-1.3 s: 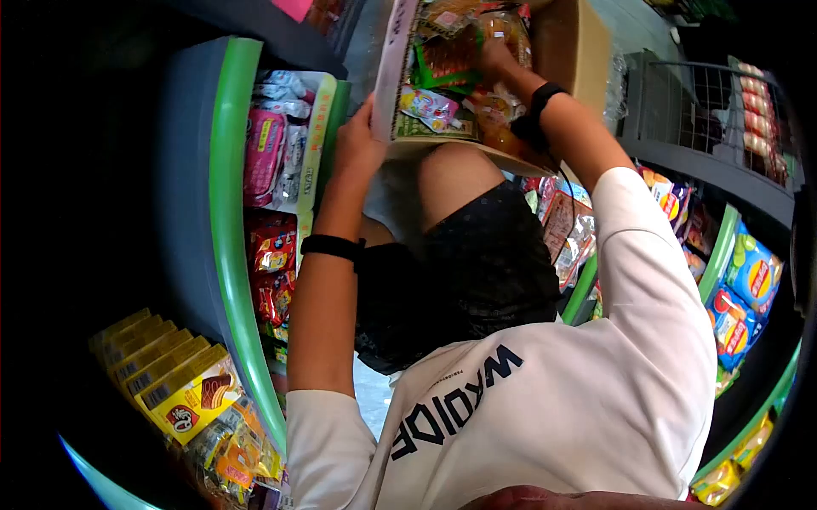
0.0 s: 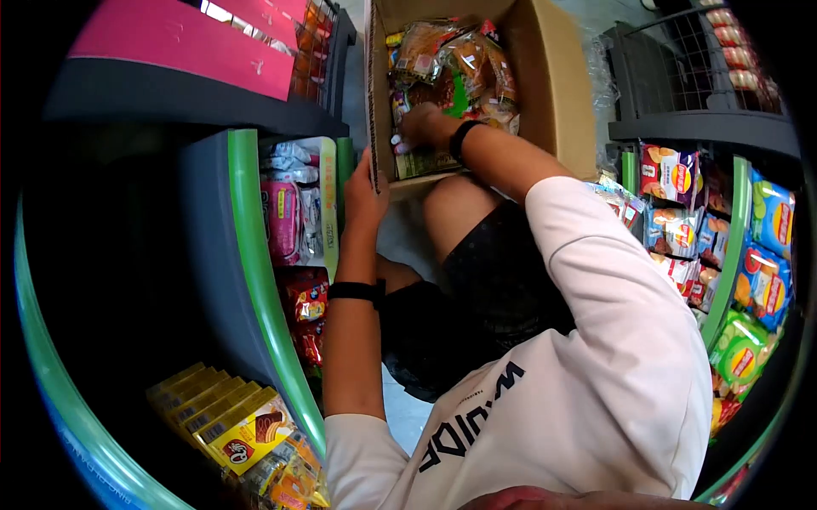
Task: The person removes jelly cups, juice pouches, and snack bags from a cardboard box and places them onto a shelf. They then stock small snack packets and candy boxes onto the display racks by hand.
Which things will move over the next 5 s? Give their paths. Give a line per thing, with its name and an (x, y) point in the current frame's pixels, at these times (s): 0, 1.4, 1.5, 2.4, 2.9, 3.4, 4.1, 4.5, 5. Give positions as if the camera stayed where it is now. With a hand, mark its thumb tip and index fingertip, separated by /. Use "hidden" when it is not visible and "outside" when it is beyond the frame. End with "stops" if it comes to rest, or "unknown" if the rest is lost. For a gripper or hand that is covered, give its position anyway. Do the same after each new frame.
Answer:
open cardboard box: (466, 92) (474, 147) (479, 150) (435, 204) (446, 235) (313, 407) stops
pair of orange juice pouches: hidden hidden hidden hidden hidden hidden (483, 340) (291, 418) (261, 397)
purple juice pouch: hidden hidden hidden hidden hidden hidden (532, 352) outside (263, 407)
clear bag of brown snacks: (424, 51) (424, 51) (424, 51) (497, 180) (499, 187) (499, 187) hidden hidden hidden
left hand: (382, 168)/(370, 140) (394, 196)/(386, 172) (402, 221)/(394, 204) (409, 257)/(396, 225) (410, 255)/(394, 225) (409, 294)/(387, 272) (435, 390)/(348, 305) (320, 412)/(289, 353) (291, 408)/(251, 371)
right hand: (405, 141)/(402, 126) (504, 190)/(514, 187) (509, 216)/(520, 213) (519, 181)/(512, 163) (454, 100)/(441, 72) (443, 103)/(432, 85) (584, 268)/(535, 319) (194, 404)/(165, 369) (248, 303)/(253, 309)

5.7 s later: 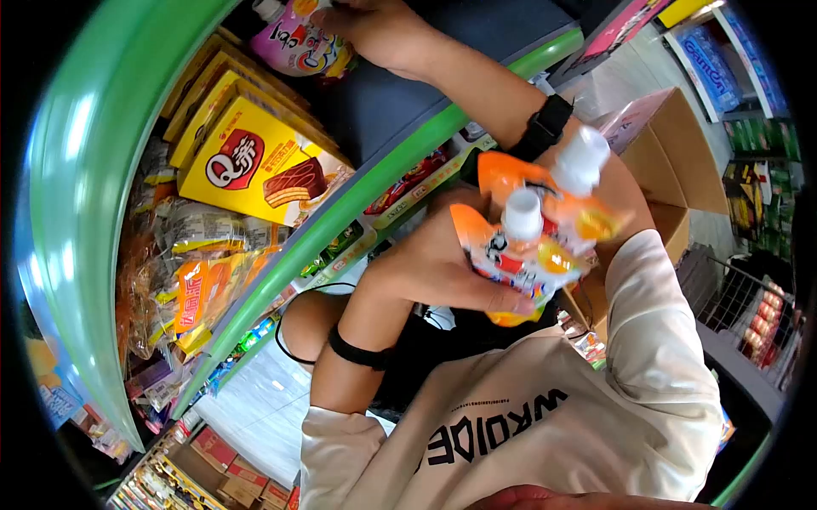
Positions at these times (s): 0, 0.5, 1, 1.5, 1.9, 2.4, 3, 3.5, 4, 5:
pair of orange juice pouches: (536, 238) (495, 186) (459, 151) (373, 114) (340, 50) (332, 82) (320, 71) (304, 54) (306, 56) (294, 55)
purple juice pouch: (301, 38) (287, 40) (282, 53) stops
left hand: (519, 314)/(546, 226) (534, 240)/(521, 165) (513, 198)/(487, 132) (439, 120)/(405, 103) (441, 158)/(355, 114) (467, 163)/(456, 118) (473, 170)/(464, 129) (482, 170)/(473, 128) (493, 178)/(483, 132) (476, 190)/(466, 192)
right hand: (317, 17)/(305, 17) (317, 75)/(305, 47) outside (423, 181)/(388, 88) (346, 85)/(331, 30) (364, 126)/(366, 81) (346, 116)/(347, 65) (329, 108)/(325, 52) (340, 100)/(338, 54) (760, 235)/(759, 232)

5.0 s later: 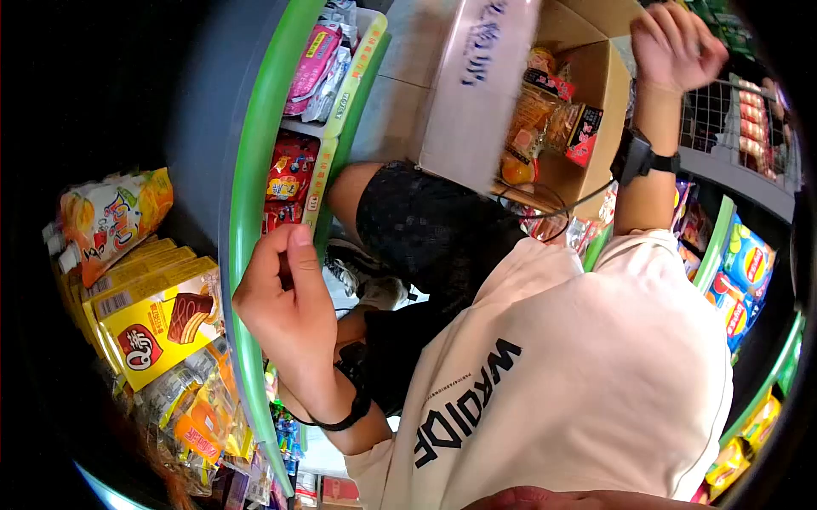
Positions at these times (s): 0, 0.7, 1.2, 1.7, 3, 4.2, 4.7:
pink juice pouch: hidden hidden hidden (494, 124) (121, 260) (85, 307) hidden
purple juice pouch: hidden hidden hidden (541, 146) (307, 318) (156, 228) (152, 256)
left hand: (298, 224)/(298, 226) (338, 213)/(319, 191) (397, 212)/(386, 178) (426, 217)/(364, 142) (381, 329)/(363, 249) (168, 327)/(113, 366) (267, 242)/(241, 236)
right hand: (720, 46)/(717, 41) (455, 152)/(450, 129) (442, 146)/(450, 141) (586, 132)/(572, 102) (124, 232)/(117, 218) (191, 206)/(181, 190) (273, 31)/outside

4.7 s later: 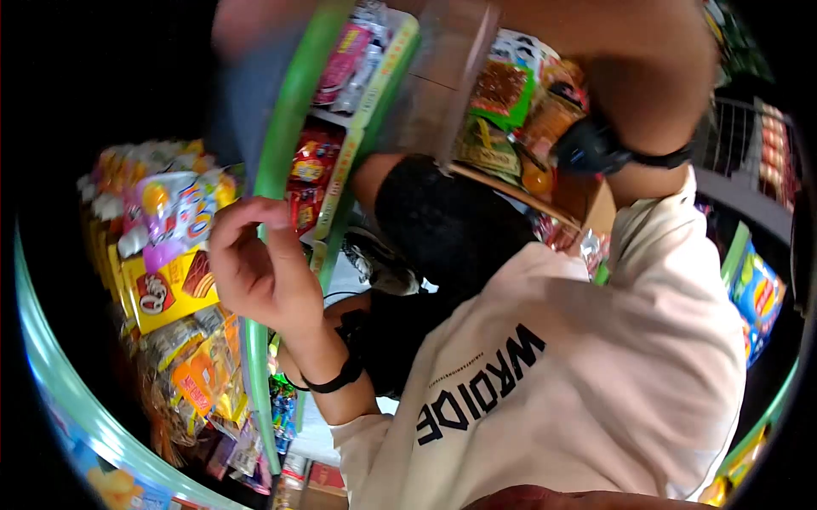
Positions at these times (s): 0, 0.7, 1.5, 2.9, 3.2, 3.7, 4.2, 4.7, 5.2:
open cardboard box: (530, 115) (548, 114) (522, 119) (516, 107) stops
orange jelly cup: hidden hidden (539, 148) (395, 186) (375, 206) (358, 203) (340, 217) (318, 216) (321, 213)
orange jelly cup: (537, 176) (537, 176) (537, 176) (537, 176) (520, 168) (438, 134) (306, 195) (324, 193) (327, 179)
clear bag of brown snacks: (551, 121) (551, 121) (549, 52) (539, 56) stops
left hand: (281, 208)/(260, 199) (441, 168)/(419, 115) (435, 170)/(413, 125) (414, 228)/(369, 157) (401, 240)/(359, 172) (379, 240)/(332, 169) (361, 217)/(281, 174) (360, 203)/(260, 205) (358, 193)/(271, 196)
right hand: (286, 49)/outside (528, 159)/(508, 131) (538, 91)/(532, 73) (524, 161)/(498, 144) (541, 189)/(525, 181) (460, 177)/(449, 82) (325, 258)/(317, 149) (322, 244)/(324, 158) (314, 246)/(321, 148)

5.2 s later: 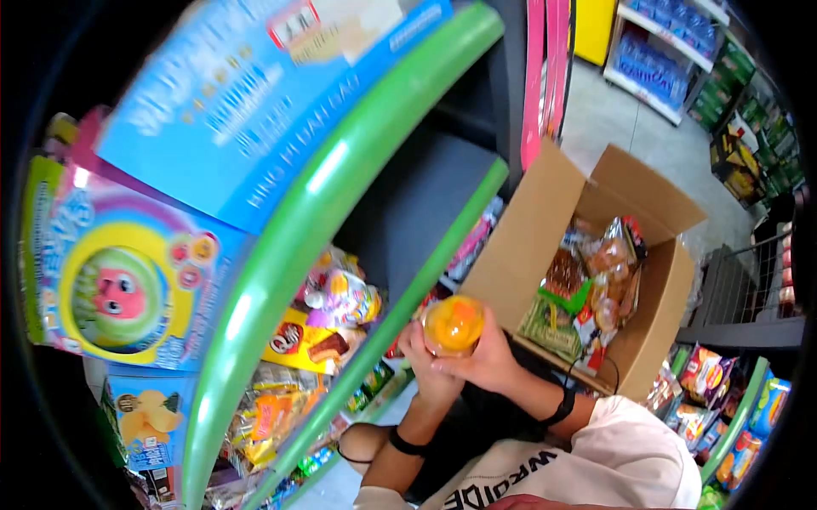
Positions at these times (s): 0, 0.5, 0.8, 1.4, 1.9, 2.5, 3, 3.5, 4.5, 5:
orange jelly cup: (447, 342) (427, 269) hidden hidden hidden hidden hidden hidden (353, 222) (353, 222)
orange jelly cup: (454, 323) (429, 251) (367, 225) hidden hidden hidden hidden (339, 207) stops
left hand: (466, 339)/(415, 320) (452, 345)/(399, 320) (442, 349)/(404, 321) (401, 466)/(393, 454) (430, 479)/(418, 471) (475, 465)/(471, 465) unknown
right hand: (434, 361)/(457, 302) (409, 284)/(426, 228) (366, 245)/(358, 198) (344, 234)/(329, 212) (380, 197)/(372, 182) (390, 199)/(385, 167) unknown

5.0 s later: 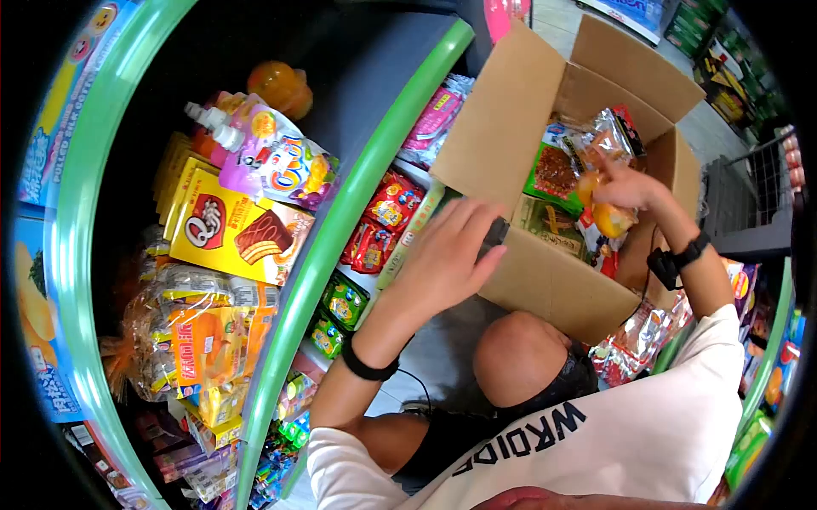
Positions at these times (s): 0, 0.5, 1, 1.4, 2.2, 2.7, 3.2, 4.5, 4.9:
orange jelly cup: (591, 189) (489, 201) (430, 223) (413, 236) (428, 204) (427, 196) (422, 197) (320, 111) (328, 113)
orange jelly cup: (613, 217) (575, 225) (459, 188) (424, 188) (436, 166) (436, 157) (430, 160) (305, 94) (311, 97)
left hand: (499, 248)/(501, 202) (509, 233)/(483, 173) (498, 245)/(429, 168) (482, 241)/(381, 157) (483, 202)/(386, 144) (479, 194)/(383, 146) (476, 192)/(379, 147) (398, 180)/(361, 154) (388, 173)/(358, 152)
right hand: (593, 196)/(600, 167) (562, 176)/(529, 166) (485, 204)/(500, 140) (440, 234)/(447, 142) (459, 220)/(462, 155) (456, 210)/(458, 149) (459, 205)/(455, 144) (321, 135)/(324, 81) (339, 139)/(341, 71)

